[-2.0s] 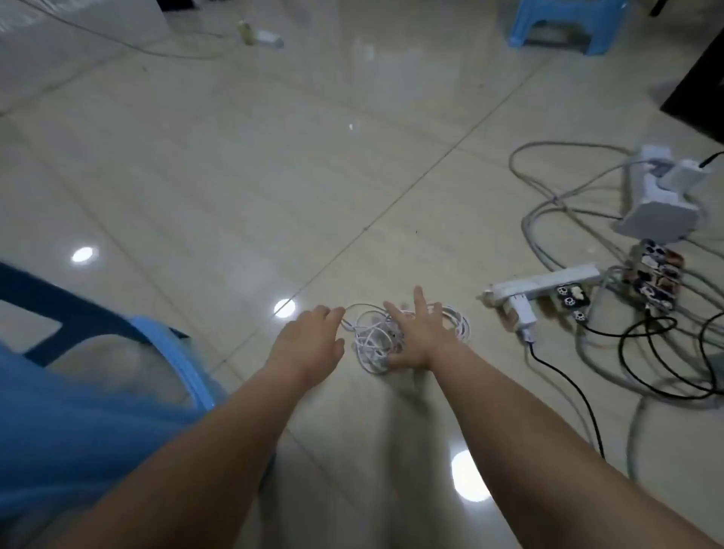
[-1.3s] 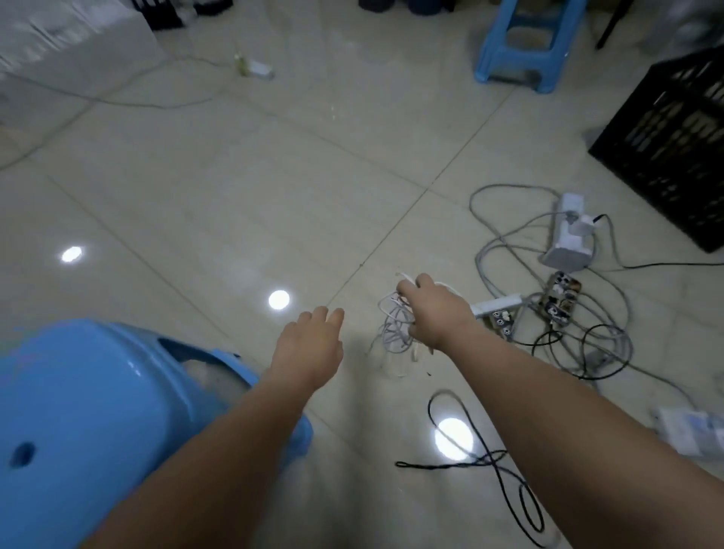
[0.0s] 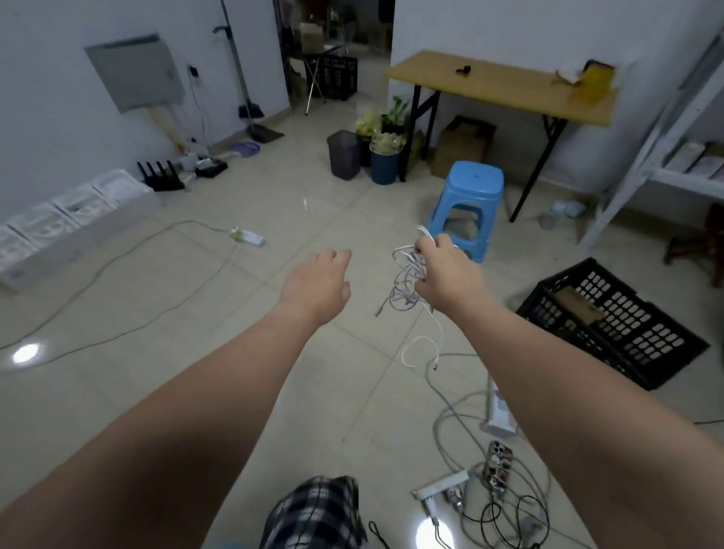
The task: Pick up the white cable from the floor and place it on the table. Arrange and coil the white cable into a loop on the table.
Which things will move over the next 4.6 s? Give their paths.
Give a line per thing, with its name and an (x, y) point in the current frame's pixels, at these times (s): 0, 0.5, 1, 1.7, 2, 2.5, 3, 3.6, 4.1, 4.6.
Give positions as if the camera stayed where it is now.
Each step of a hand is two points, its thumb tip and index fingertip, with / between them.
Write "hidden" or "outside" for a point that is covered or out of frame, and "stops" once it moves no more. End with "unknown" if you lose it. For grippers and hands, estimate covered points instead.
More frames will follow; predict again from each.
white cable: (407, 280) (374, 190) (395, 139) (398, 96) (401, 81) (433, 57) (447, 40) (485, 5) outside outside
left hand: (344, 279)/(342, 250) (342, 183)/(344, 166) (372, 139)/(375, 127) (377, 95)/(380, 89) (381, 82)/(384, 76) (415, 61)/(419, 55) (432, 45)/(437, 40) (473, 22)/(474, 21) outside outside
right hand: (422, 278)/(420, 241) (388, 188)/(390, 166) (404, 139)/(406, 126) (404, 95)/(406, 85) (407, 82)/(410, 73) (437, 58)/(440, 50) (448, 42)/(452, 35) (486, 6)/outside outside outside

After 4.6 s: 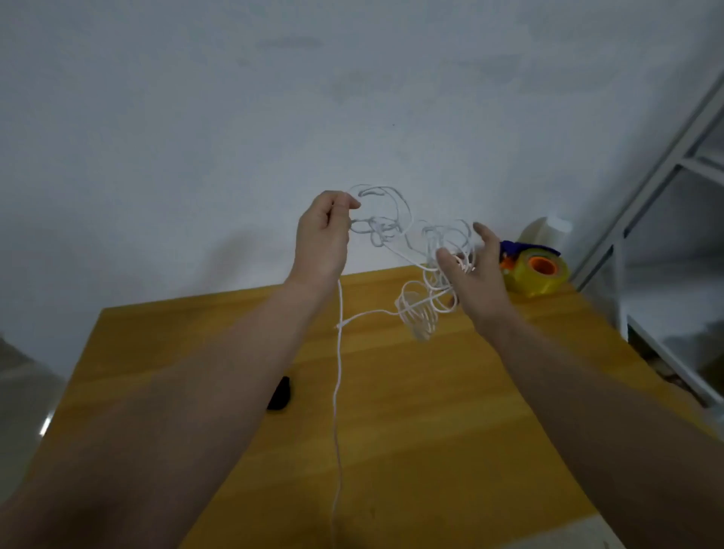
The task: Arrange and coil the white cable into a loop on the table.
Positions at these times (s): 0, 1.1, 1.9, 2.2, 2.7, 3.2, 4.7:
white cable: (421, 260) (396, 350) (461, 358) (461, 361) (498, 378) (488, 386) (465, 377)
left hand: (341, 195)/(357, 207) (385, 349)/(383, 348) (422, 341)/(435, 348) (367, 337)/(380, 356) (417, 353)/(433, 351) (460, 329)/(457, 351) (418, 348)/(402, 335)
right hand: (441, 250)/(466, 227) (390, 352)/(385, 324) (443, 345)/(429, 318) (463, 352)/(470, 358) (473, 300)/(468, 314) (513, 248)/(509, 260) (531, 266)/(530, 264)

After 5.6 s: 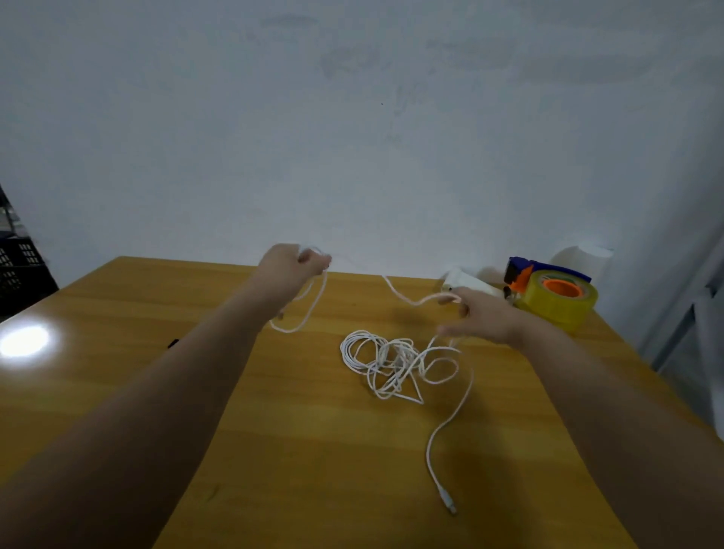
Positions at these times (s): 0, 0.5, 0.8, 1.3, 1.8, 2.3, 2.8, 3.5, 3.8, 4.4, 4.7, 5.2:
left hand: (328, 252)/(325, 270) (357, 228)/(336, 256) (318, 251)/(289, 273) (293, 237)/(294, 266) (296, 180)/(315, 195) (375, 241)/(367, 268) (357, 240)/(369, 272) (353, 268)/(323, 303) (340, 255)/(328, 283) (344, 251)/(329, 271) (353, 247)/(365, 266) (346, 244)/(321, 271)
right hand: (435, 333)/(439, 307) (363, 273)/(364, 281) (433, 226)/(444, 247) (430, 218)/(428, 237) (388, 286)/(382, 297) (392, 249)/(389, 258) (381, 250)/(390, 279) (420, 271)/(414, 289) (408, 257)/(403, 278) (392, 256)/(390, 277) (387, 245)/(380, 263) (410, 251)/(413, 268)

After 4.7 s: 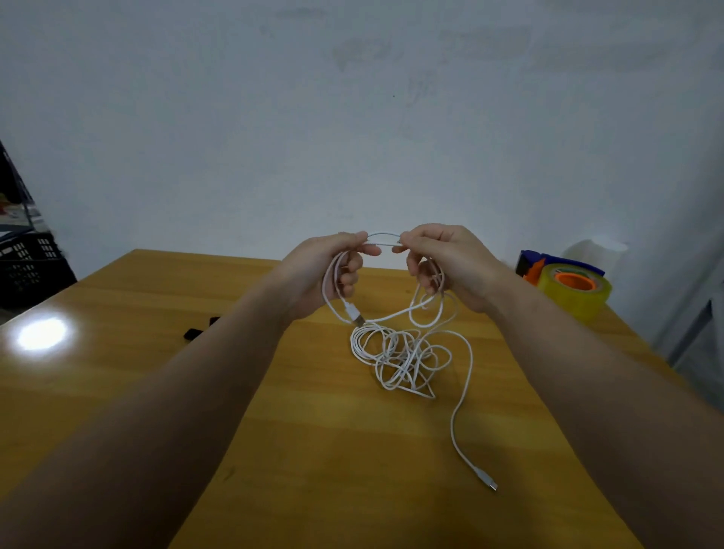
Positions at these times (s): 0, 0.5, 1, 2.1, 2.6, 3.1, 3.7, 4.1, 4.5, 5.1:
white cable: (402, 349) (404, 348) (404, 349) (407, 362) (405, 357) (405, 359) (403, 360) (404, 360) (405, 364) (463, 388)
left hand: (366, 236)/(378, 254) (359, 233)/(335, 259) (363, 228)/(344, 252) (370, 236)/(369, 263) (389, 236)/(371, 260) (371, 237)/(358, 263) (365, 240)/(345, 254) (363, 230)/(351, 257) (359, 208)/(349, 242) (315, 224)/(328, 245)
right hand: (400, 234)/(393, 252) (422, 240)/(425, 257) (443, 232)/(435, 255) (372, 283)/(379, 290) (397, 275)/(401, 277) (425, 247)/(414, 278) (426, 273)/(412, 288) (432, 236)/(412, 243) (410, 251)/(398, 265) (415, 299)/(403, 301)

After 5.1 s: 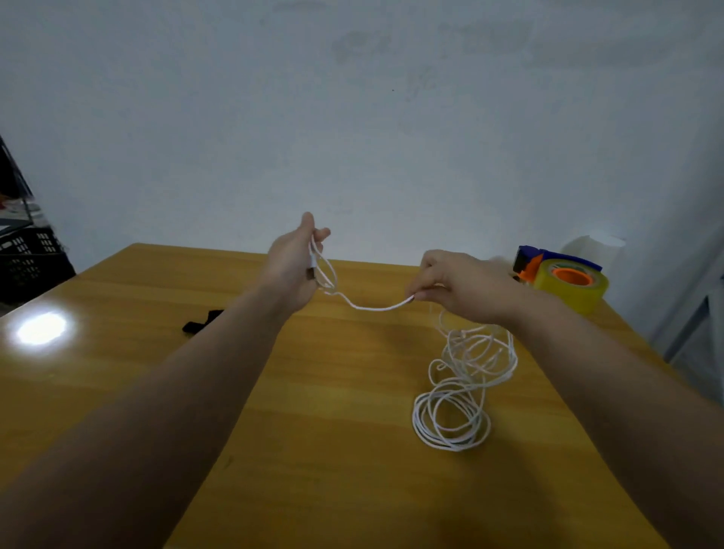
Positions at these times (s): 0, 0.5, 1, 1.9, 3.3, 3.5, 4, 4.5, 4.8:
white cable: (458, 379) (441, 369) (445, 384) (467, 399) (468, 400) (458, 404) (460, 405) (465, 405) (480, 403)
left hand: (313, 216)/(325, 237) (381, 239)/(391, 274) (398, 237)/(385, 265) (351, 221)/(351, 250) (387, 253)/(365, 278) (364, 227)/(336, 258) (397, 275)/(359, 306) (399, 329)/(414, 340) (417, 330)/(390, 356)
right hand: (412, 291)/(400, 294) (388, 282)/(386, 284) (402, 293)/(396, 291) (403, 295)/(417, 289) (387, 289)/(380, 292) (396, 310)/(433, 315) (428, 297)/(448, 297) (426, 289)/(426, 301) (421, 285)/(423, 300)

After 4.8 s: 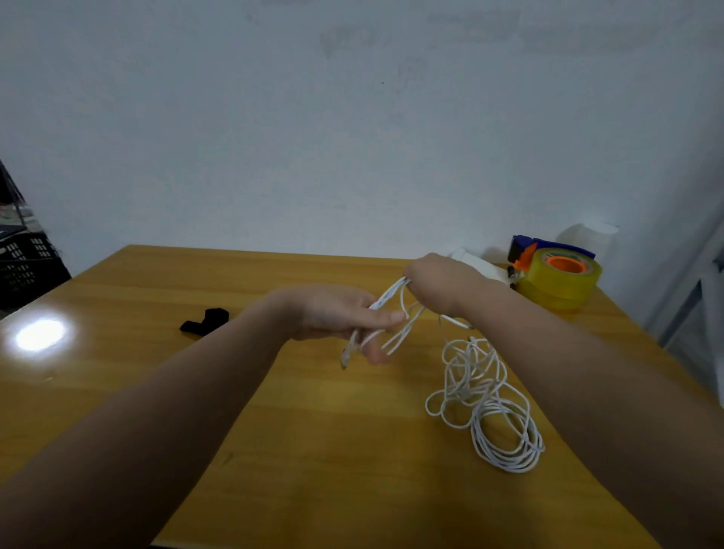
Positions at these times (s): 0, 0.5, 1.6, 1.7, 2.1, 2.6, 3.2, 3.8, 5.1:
white cable: (475, 391) (453, 399) (434, 387) (435, 386) (438, 388) (475, 385) (472, 394) (457, 398) (421, 387)
left hand: (410, 321)/(385, 347) (332, 245)/(311, 263) (333, 249)/(325, 270) (338, 244)/(329, 266) (348, 234)/(327, 261) (283, 217)/(287, 235) (332, 209)/(347, 232) (340, 218)/(360, 231) (364, 243)/(359, 264)
right hand: (415, 277)/(417, 291) (396, 279)/(397, 289) (388, 271)/(403, 237) (370, 311)/(383, 276) (425, 243)/(424, 263) (434, 274)/(427, 288) (412, 311)/(399, 333) (391, 295)/(374, 301) (378, 297)/(373, 275)

